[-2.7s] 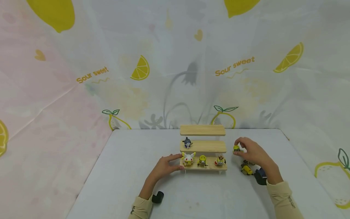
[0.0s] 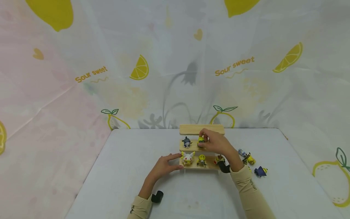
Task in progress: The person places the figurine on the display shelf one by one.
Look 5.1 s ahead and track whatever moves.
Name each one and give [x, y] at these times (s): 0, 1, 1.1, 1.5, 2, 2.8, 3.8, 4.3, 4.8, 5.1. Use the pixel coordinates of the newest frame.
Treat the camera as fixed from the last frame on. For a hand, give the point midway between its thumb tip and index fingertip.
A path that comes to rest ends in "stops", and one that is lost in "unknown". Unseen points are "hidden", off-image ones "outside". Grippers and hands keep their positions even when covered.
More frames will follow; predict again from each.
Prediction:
right hand: [196, 142] [196, 143] [196, 143] [197, 144] [201, 144] [217, 145] [234, 153] [238, 162] [241, 170] [245, 173]

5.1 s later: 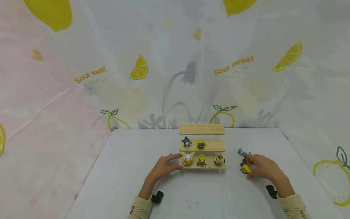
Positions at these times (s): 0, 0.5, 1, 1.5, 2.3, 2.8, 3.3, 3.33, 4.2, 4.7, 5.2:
yellow figurine with black goggles: [246, 168] [245, 168] [243, 164] [243, 164] [242, 163] [243, 156] [239, 145] [238, 144] [220, 142] stops
right hand: [245, 173] [245, 173] [246, 167] [245, 165] [241, 161] [242, 153] [239, 142] [238, 142] [218, 138] [215, 139] [216, 140]

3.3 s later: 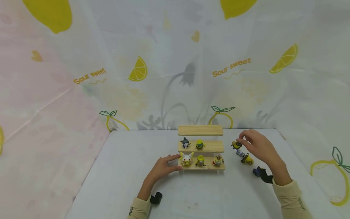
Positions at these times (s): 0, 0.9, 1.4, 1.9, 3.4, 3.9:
yellow figurine with black goggles: [236, 145] [218, 143] stops
right hand: [236, 142] [217, 139] [214, 140] [214, 141] [227, 141] [237, 149]

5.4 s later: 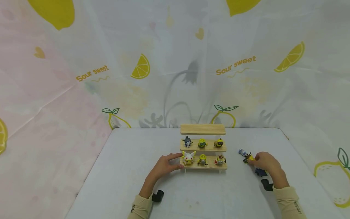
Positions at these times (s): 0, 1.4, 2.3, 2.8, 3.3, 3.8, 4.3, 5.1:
yellow-orange figurine with dark accessory: hidden [244, 142] [222, 129] [207, 123] [193, 122] [187, 124] stops

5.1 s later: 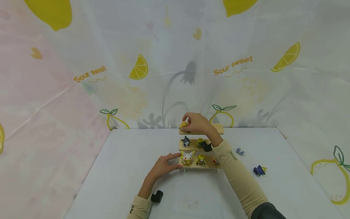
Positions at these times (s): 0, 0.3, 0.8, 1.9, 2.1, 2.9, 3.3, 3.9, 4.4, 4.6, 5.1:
right hand: [179, 127] [179, 126] [180, 125] [181, 126] [186, 125] [210, 128] [222, 131] [231, 140] [234, 145] [235, 148] [237, 152]

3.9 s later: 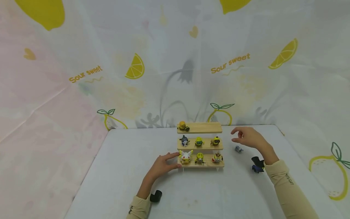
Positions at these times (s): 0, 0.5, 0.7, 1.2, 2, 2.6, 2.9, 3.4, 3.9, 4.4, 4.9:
small light blue figurine: [238, 149] [238, 149] [238, 149] [237, 148] [238, 146] [240, 141] [239, 137] [234, 129] [222, 123] [207, 118] [198, 122]
right hand: [230, 139] [232, 144] [233, 146] [235, 150] [235, 149] [235, 144] [235, 140] [230, 132] [218, 124] [203, 121] [195, 124]

